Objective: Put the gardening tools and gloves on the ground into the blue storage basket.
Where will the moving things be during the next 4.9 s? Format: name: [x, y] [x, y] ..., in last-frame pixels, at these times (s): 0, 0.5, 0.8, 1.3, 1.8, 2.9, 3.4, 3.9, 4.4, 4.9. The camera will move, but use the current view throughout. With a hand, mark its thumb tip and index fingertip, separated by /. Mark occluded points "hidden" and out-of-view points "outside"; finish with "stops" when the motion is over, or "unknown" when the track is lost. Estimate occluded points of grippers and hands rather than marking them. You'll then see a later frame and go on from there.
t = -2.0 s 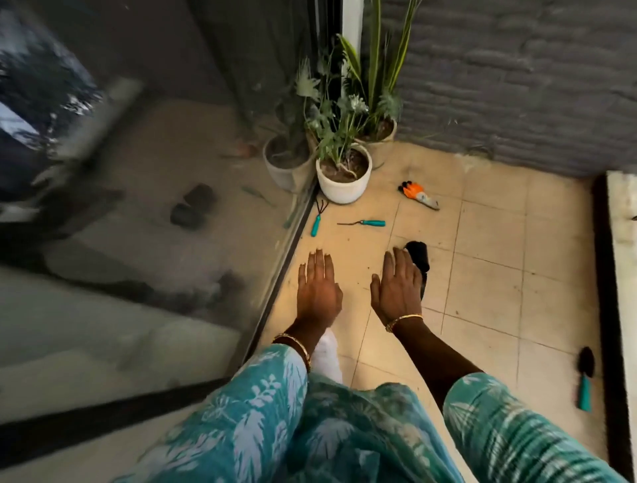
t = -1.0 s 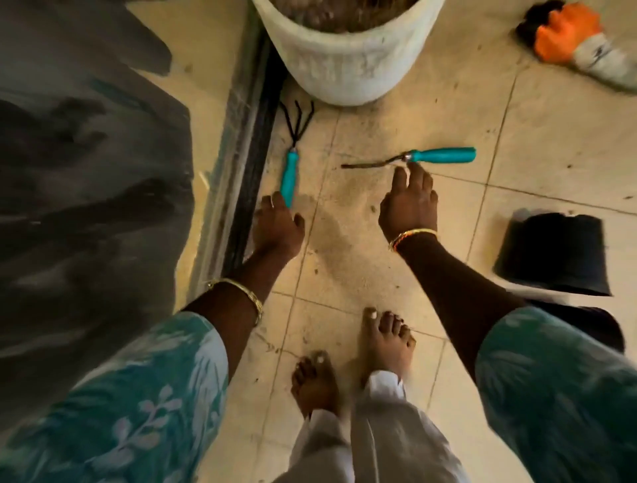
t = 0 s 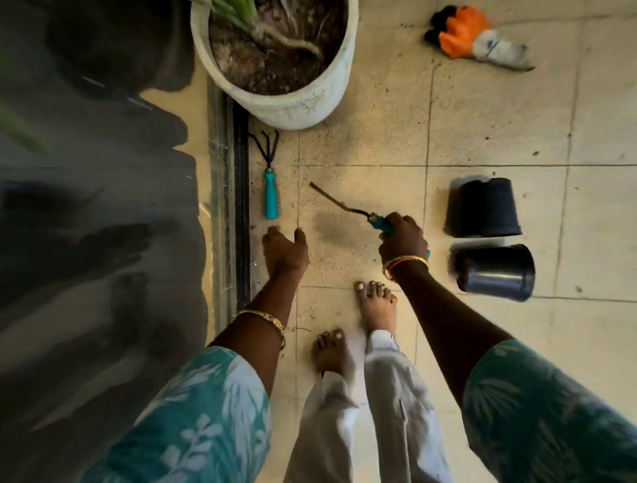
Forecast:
teal-handled weeder: [371, 218] [476, 427] outside hidden hidden outside outside outside outside outside
left hand: [299, 227]/[278, 226] [401, 378]/[405, 384] outside unknown
right hand: [388, 236]/[389, 220] [495, 481]/[502, 444] outside outside unknown

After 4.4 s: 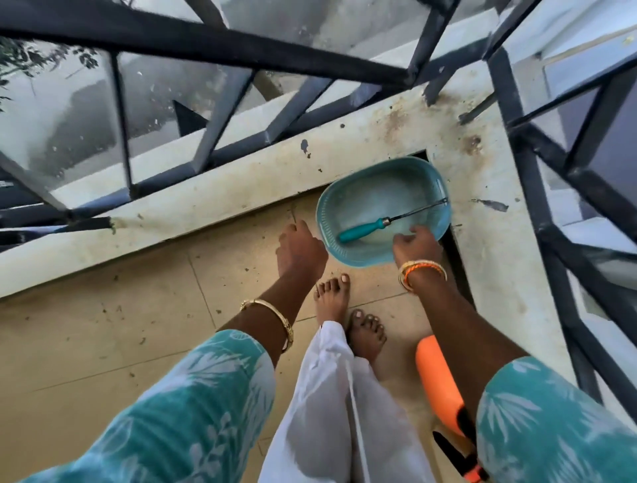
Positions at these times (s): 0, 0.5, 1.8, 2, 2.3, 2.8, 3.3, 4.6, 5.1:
left hand: [315, 240]/[305, 228] outside/[123, 425] outside outside outside outside outside outside outside
right hand: [402, 234]/[410, 230] outside/[458, 299] unknown

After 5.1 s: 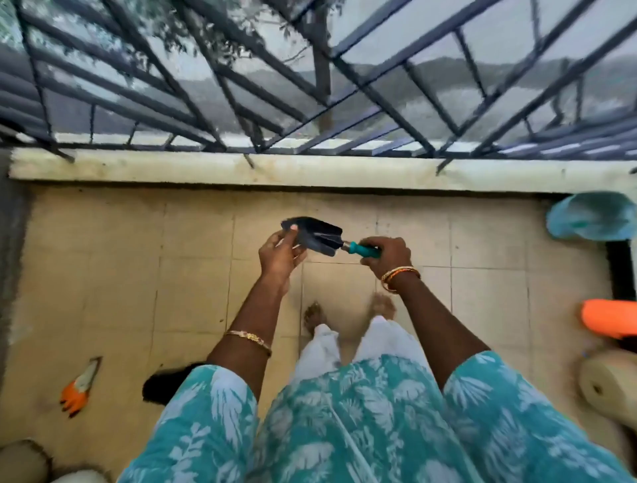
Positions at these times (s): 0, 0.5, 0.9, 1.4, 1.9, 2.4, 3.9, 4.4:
teal-handled black trowel: [336, 242] [542, 295] outside outside [625, 223] [601, 217] hidden hidden
left hand: [299, 230]/[296, 230] [528, 258]/[517, 258] outside outside/[636, 259] [585, 230]/[577, 227] [565, 213]/[561, 213] outside outside
right hand: [359, 263]/[360, 243] [545, 326]/[549, 312] outside outside [609, 220]/[613, 223] [586, 214]/[585, 216] outside outside

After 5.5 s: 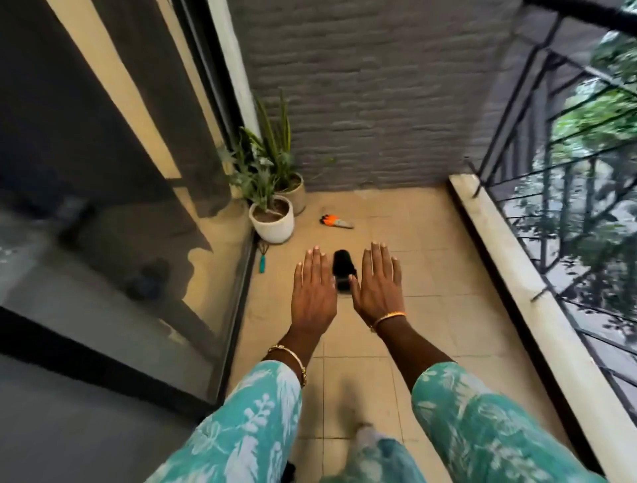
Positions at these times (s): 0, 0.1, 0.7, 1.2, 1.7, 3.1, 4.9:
teal-handled three-prong hand rake: [263, 257] [263, 257] [263, 257] [263, 257] [263, 257] [279, 218] outside
left hand: [328, 297]/[320, 266] [316, 286]/[306, 257] [269, 227]/[255, 212] [254, 241]/[247, 234] [258, 271]/[252, 269] [258, 240]/[263, 235] outside
right hand: [351, 278]/[365, 260] [336, 263]/[349, 247] [291, 210]/[297, 199] [270, 225]/[271, 228] [260, 261]/[265, 262] [291, 225]/[290, 222] outside

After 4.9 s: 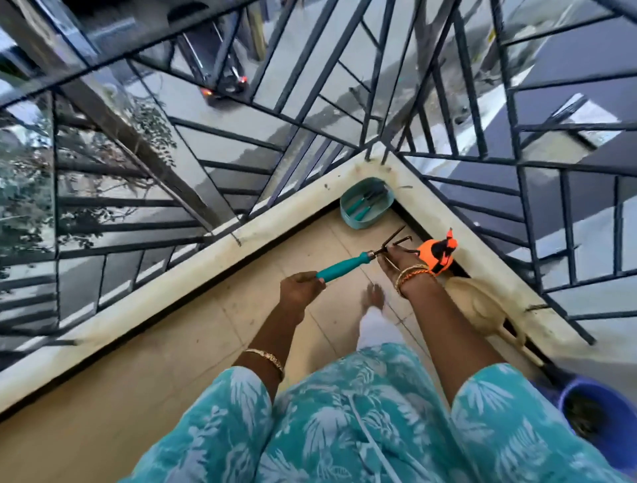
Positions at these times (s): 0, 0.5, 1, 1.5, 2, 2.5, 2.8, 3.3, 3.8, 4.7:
teal-handled three-prong hand rake: [367, 257] [402, 132] [369, 168] [367, 183] [368, 177] [368, 177] hidden hidden hidden hidden
left hand: [323, 285]/[321, 279] [356, 197]/[360, 191] [342, 206]/[341, 209] [343, 213]/[344, 212] [345, 212]/[343, 209] [351, 190]/[338, 178] [349, 173]/[328, 162] [309, 211]/[268, 208] [261, 445]/[207, 481] outside
right hand: [388, 249]/[391, 249] [402, 158]/[404, 154] [377, 185]/[378, 183] [369, 201]/[372, 200] [374, 201]/[373, 197] [370, 167]/[374, 158] [352, 131]/[349, 124] [304, 177]/[283, 172] [220, 414]/[193, 405] outside

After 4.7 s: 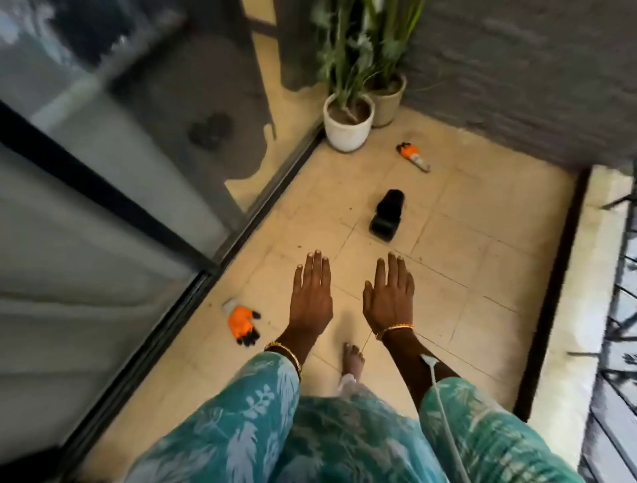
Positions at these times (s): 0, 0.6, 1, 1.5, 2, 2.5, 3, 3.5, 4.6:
orange and grey gardening glove: [241, 322] [241, 322] [241, 322] [239, 325] [228, 311] [233, 299] [268, 323] outside outside
left hand: [320, 305]/[317, 266] [212, 318]/[192, 298] [217, 331]/[203, 325] [229, 330]/[225, 332] [217, 326]/[217, 319] [213, 308]/[218, 306] [252, 335]/[263, 308] outside/[309, 478] outside
right hand: [365, 285]/[376, 271] [261, 295]/[269, 282] [243, 310]/[247, 299] [243, 319]/[248, 312] [238, 313]/[236, 311] [244, 309]/[241, 301] [290, 349]/[286, 341] outside outside

